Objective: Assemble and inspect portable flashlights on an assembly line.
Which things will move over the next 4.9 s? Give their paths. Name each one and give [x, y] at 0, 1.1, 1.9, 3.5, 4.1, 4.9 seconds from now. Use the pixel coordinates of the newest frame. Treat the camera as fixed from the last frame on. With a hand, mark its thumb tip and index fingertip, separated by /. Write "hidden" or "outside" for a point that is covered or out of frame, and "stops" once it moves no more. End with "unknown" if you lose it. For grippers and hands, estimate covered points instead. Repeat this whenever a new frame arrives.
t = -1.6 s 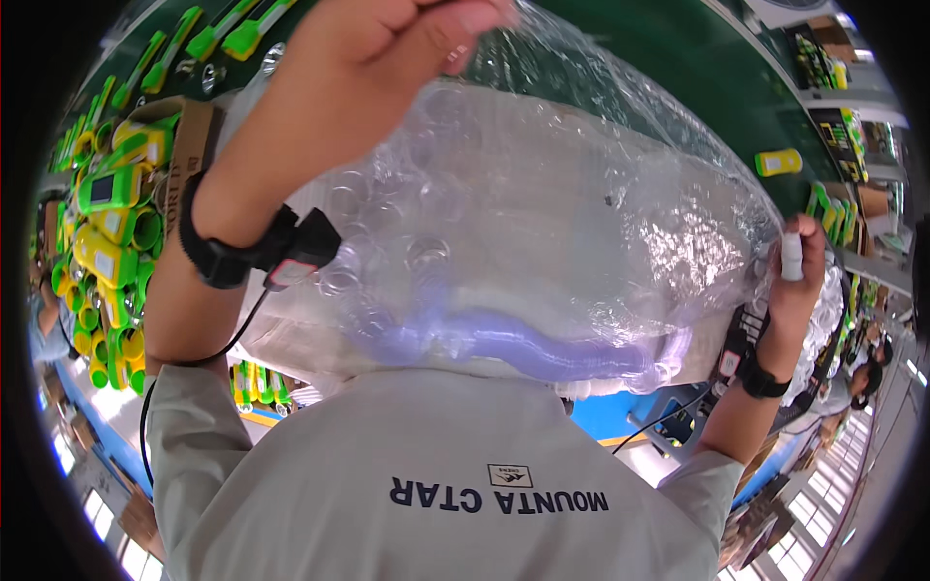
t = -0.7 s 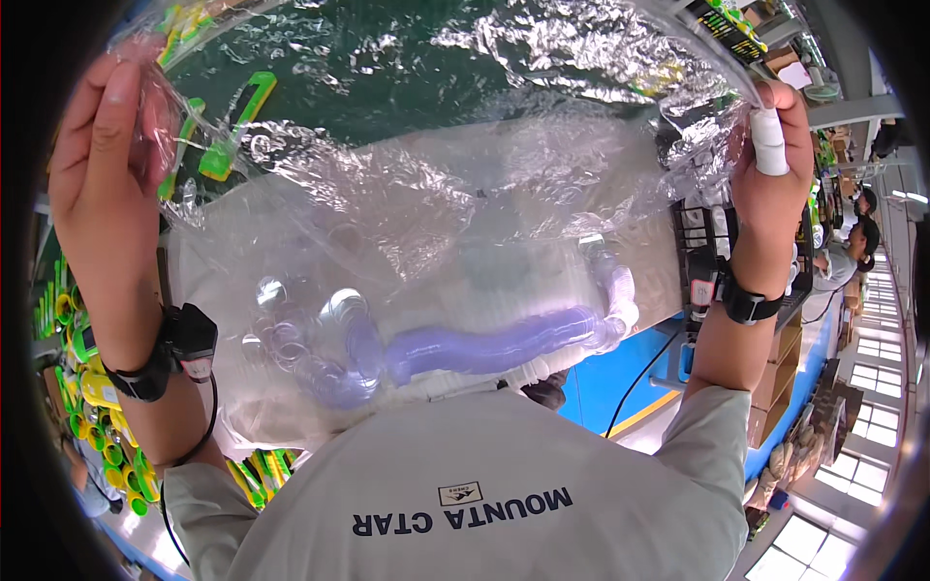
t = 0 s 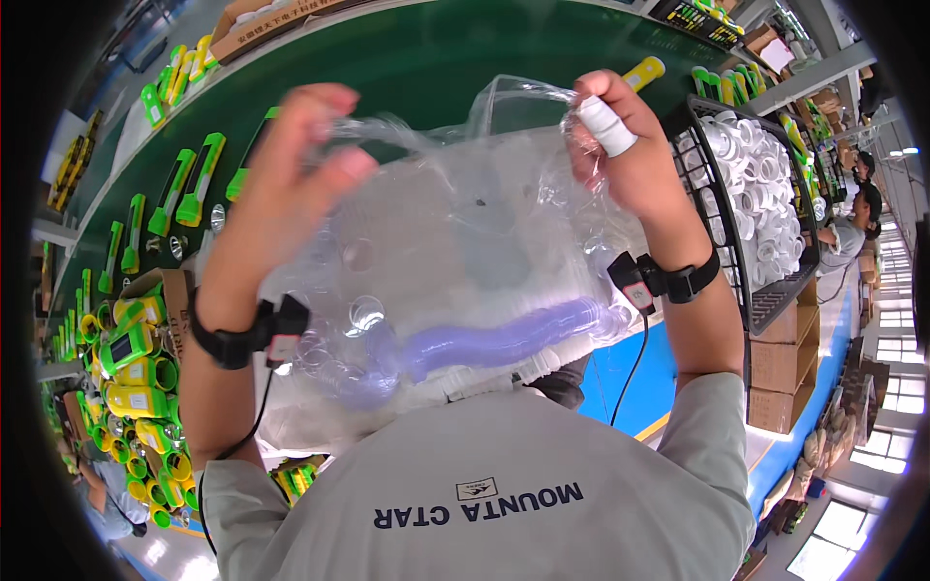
clear plastic bag: [465, 167] [394, 158] [523, 488] hidden hidden hidden
row of stacked clear purplish lenses: [480, 346] [480, 346] [480, 346] [480, 346] [480, 346] [520, 277]
left hand: [367, 155]/[337, 118] [330, 101]/[322, 85] [538, 525]/[554, 386] [414, 386]/[415, 368] [399, 414]/[395, 379] [490, 312]/[532, 286]
right hand: [583, 95]/[577, 102] [540, 225]/[545, 213] [505, 475]/[528, 461] [657, 306]/[662, 296] [614, 370]/[648, 346] [555, 260]/[559, 230]

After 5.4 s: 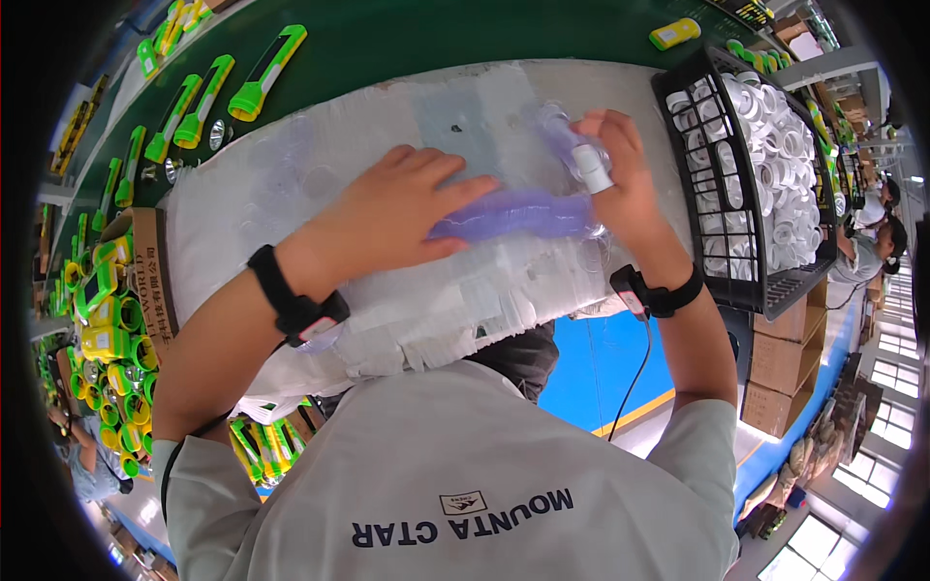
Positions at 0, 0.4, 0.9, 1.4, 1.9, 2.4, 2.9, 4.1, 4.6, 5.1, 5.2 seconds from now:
row of stacked clear purplish lenses: [494, 215] [447, 211] [438, 209] [416, 214] [432, 218] [456, 188] stops
clear round lens: hidden hidden hidden hidden hidden hidden hidden hidden hidden [615, 394] [655, 413]
left hand: [450, 242]/[492, 187] [272, 319]/[242, 240] [350, 298]/[356, 246] [328, 339]/[302, 274] [303, 317]/[274, 258] [258, 263]/[241, 205] [450, 281]/[526, 186] [521, 231]/[530, 222] [610, 274]/[661, 236] [613, 423]/[651, 393] [498, 490]/[535, 457]
right hand: [578, 160]/[578, 132] [568, 257]/[598, 199] [569, 202]/[588, 153] [538, 260]/[553, 196] [476, 271]/[473, 225] [601, 401]/[611, 399] [528, 331]/[523, 324] [511, 256]/[509, 252] [517, 289]/[515, 289] [612, 391]/[612, 387] [653, 413]/[655, 409]

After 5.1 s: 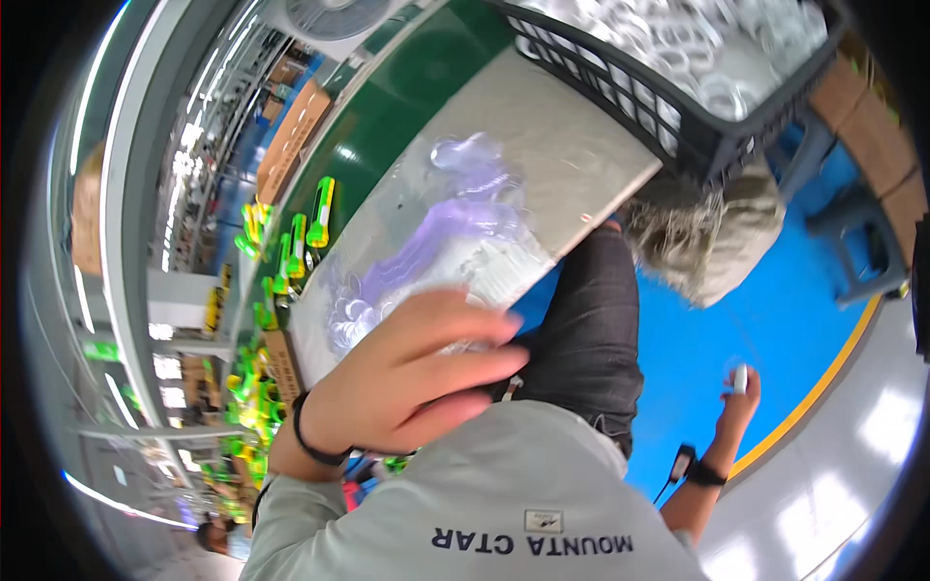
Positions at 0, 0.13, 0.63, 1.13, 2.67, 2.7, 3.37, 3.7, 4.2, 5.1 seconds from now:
clear round lens: [741, 376] [770, 380] [366, 239] [362, 234] hidden hidden hidden [455, 195] [397, 329] [388, 337]
green and yellow flashlight: [321, 212] [321, 212] [321, 212] [311, 224] [398, 309] [397, 304] [383, 365] [396, 353] [373, 334] [372, 333]
silver reflector cup: [302, 272] [302, 272] [302, 272] hidden hidden hidden [405, 370] [411, 352] [397, 334] [406, 343]
left hand: [475, 387]/[508, 341] [359, 434]/[360, 401] [300, 292]/[290, 266] [310, 247]/[296, 221] [377, 370]/[367, 350] [379, 365]/[370, 342] [404, 381]/[375, 339] [409, 378]/[385, 321] [380, 361]/[364, 302] [391, 370]/[369, 310]
right hand: [739, 373]/[736, 369] [772, 381]/[770, 375] [375, 220]/[372, 213] [364, 211]/[331, 206] [424, 363]/[392, 316] [423, 361]/[393, 313] [442, 204]/[429, 189] [455, 184]/[456, 177] [367, 320]/[371, 280] [447, 64]/[437, 50]

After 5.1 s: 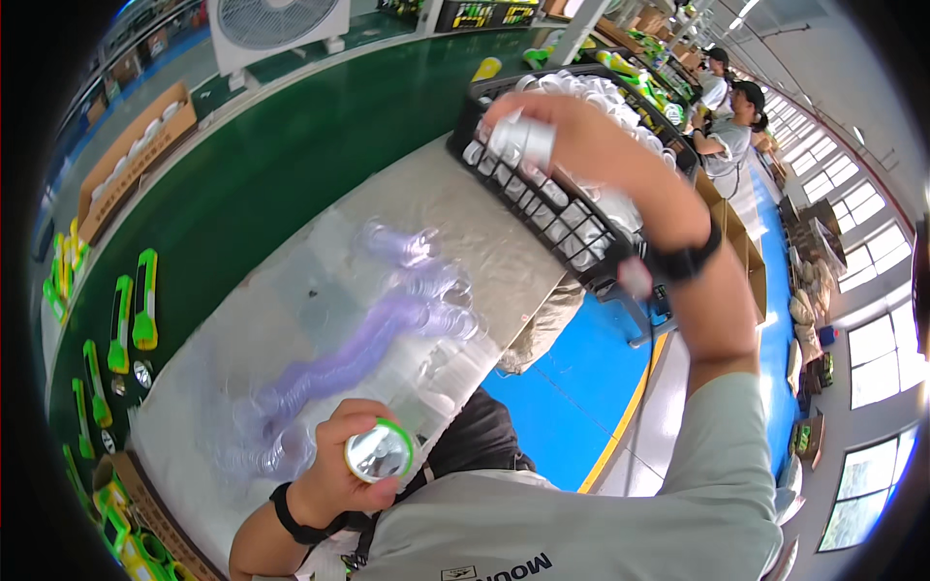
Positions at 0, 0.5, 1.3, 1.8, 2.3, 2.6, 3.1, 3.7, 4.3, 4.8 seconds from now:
clear round lens: [378, 452] [366, 459] [402, 429] [406, 435] [431, 440] [444, 435] [444, 437] hidden hidden hidden
green and yellow flashlight: [378, 452] [374, 453] [397, 436] [398, 443] [410, 449] [406, 449] [406, 453] [422, 445] [425, 455] [426, 447]
silver reflector cup: [378, 453] [369, 457] [399, 435] [399, 442] [416, 449] [428, 445] [428, 452] hidden hidden hidden
white plastic bezel ring: hidden hidden hidden hidden [506, 403] [407, 459] [420, 452] [430, 424] [431, 446] [435, 402]
left hand: [407, 487]/[375, 424] [396, 494]/[356, 422] [420, 476]/[385, 395] [430, 486]/[375, 378] [437, 470]/[345, 370] [440, 463]/[352, 370] [400, 478]/[420, 464] [410, 462]/[424, 439] [405, 466]/[418, 449] [419, 451]/[431, 429]
right hand: [515, 166]/[497, 143] [593, 184]/[572, 169] [467, 393]/[432, 371] [480, 400]/[429, 373] [509, 458]/[526, 280] [453, 474]/[338, 400] [439, 466]/[386, 420] [459, 477]/[420, 369] [442, 471]/[408, 391] [427, 437]/[428, 369]

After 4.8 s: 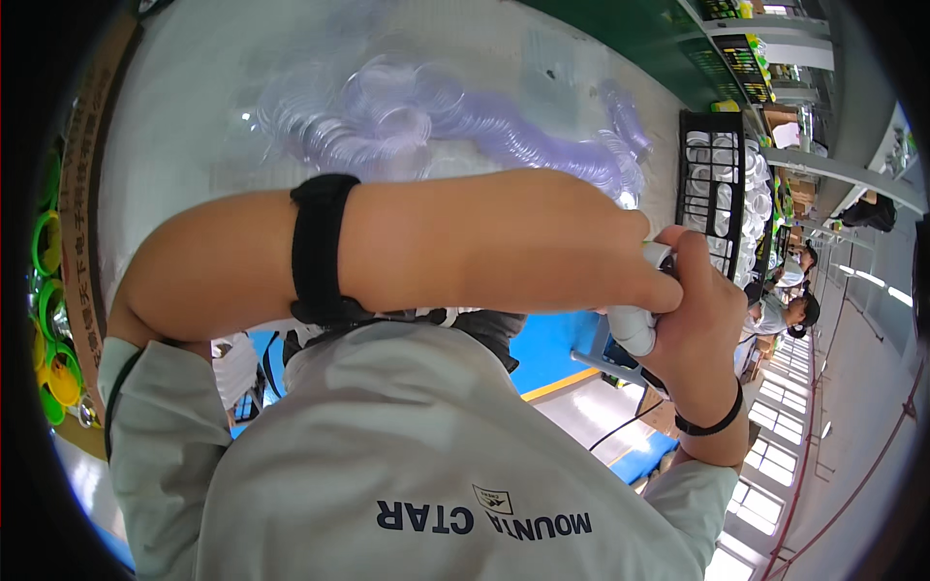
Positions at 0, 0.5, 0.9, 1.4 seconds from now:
green and yellow flashlight: [625, 298] [630, 292] [665, 291] [690, 313]
white plastic bezel ring: [654, 269] [694, 310] [712, 318] [721, 302]
left hand: [580, 293]/[613, 285] [550, 312]/[585, 269] [584, 266]/[650, 226] [629, 375]/[630, 287]
right hand: [596, 287]/[661, 240] [659, 375]/[688, 269] [702, 368]/[698, 259] [749, 336]/[779, 253]

